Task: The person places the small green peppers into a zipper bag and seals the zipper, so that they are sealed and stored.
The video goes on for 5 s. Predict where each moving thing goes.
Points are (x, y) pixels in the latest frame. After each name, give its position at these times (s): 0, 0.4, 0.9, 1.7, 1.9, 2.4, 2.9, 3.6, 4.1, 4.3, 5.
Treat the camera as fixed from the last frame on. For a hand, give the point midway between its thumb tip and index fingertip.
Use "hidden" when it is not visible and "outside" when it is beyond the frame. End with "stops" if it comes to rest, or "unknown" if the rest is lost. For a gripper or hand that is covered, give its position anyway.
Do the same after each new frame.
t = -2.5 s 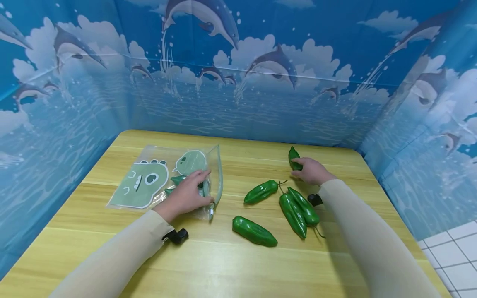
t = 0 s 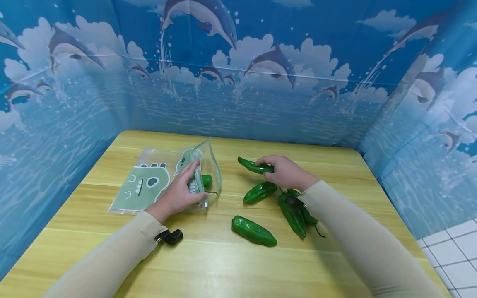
slim green pepper: (255, 166) (234, 179) (227, 179) (222, 186) (222, 186) (222, 186) (220, 185) (214, 179) (213, 180) (213, 179) (208, 178)
right hand: (266, 170) (246, 181) (239, 182) (234, 188) (234, 188) (234, 188) (232, 184) (228, 180) (228, 179) (227, 178) (220, 178)

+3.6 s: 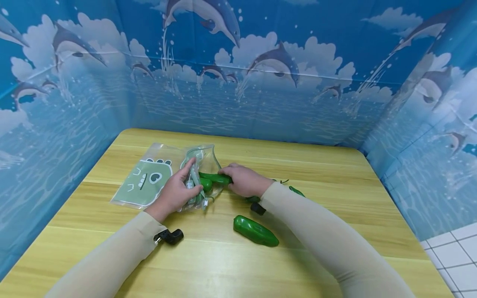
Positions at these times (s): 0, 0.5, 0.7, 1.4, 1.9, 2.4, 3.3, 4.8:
slim green pepper: (216, 178) (215, 179) (215, 179) (210, 177) (210, 176) (208, 176) (205, 174) (204, 173)
right hand: (230, 179) (230, 178) (229, 178) (222, 178) (228, 189) (231, 182) (226, 176) (234, 167)

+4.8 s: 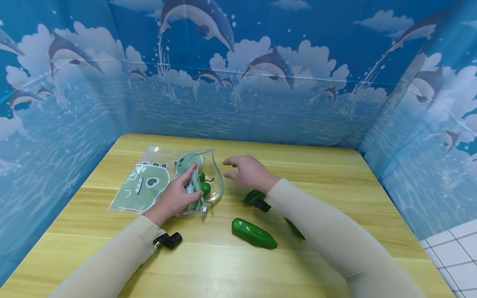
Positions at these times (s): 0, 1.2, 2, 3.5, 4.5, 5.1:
green pepper: (295, 199) (295, 199) (305, 208) (308, 204) (294, 188) (264, 188)
right hand: (231, 170) (297, 194) (306, 206) (314, 203) (302, 187) (273, 184)

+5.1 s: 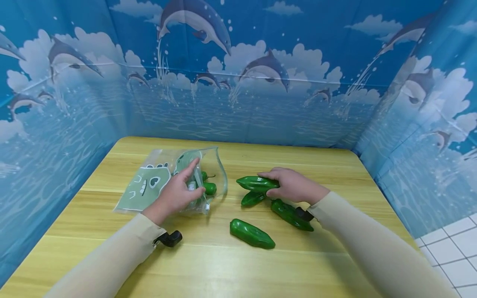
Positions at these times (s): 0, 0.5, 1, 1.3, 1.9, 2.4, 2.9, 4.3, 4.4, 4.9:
green pepper: (258, 184) (235, 181) (228, 183) (227, 179) (232, 179) (230, 179) (227, 181) (212, 185) stops
right hand: (270, 184) (248, 182) (241, 184) (241, 181) (246, 178) (246, 179) (243, 181) (223, 188) stops

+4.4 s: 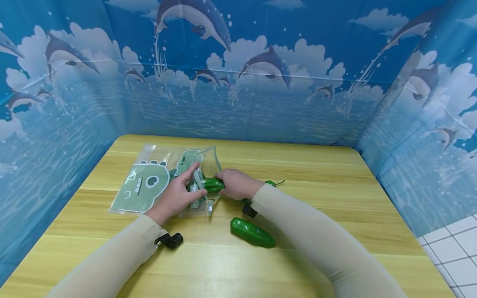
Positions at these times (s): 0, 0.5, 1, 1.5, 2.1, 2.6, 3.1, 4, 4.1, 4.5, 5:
green pepper: (212, 185) (211, 188) (211, 188) (211, 188) (208, 186) (205, 186) (204, 185) (198, 184) (198, 184) (197, 184) hidden
right hand: (224, 187) (223, 186) (224, 182) (234, 191) (232, 186) (228, 187) (224, 187) (218, 186) (218, 187) (217, 186) (225, 176)

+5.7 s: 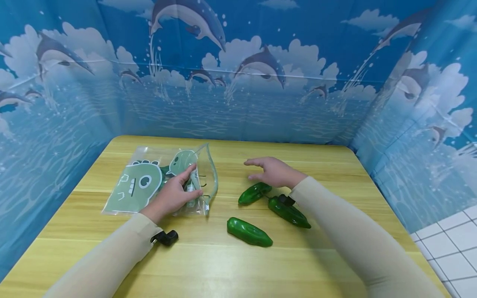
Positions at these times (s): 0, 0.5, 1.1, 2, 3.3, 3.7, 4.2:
right hand: (253, 171) (273, 187) (289, 210) (291, 213) (291, 212) (291, 213) (293, 205)

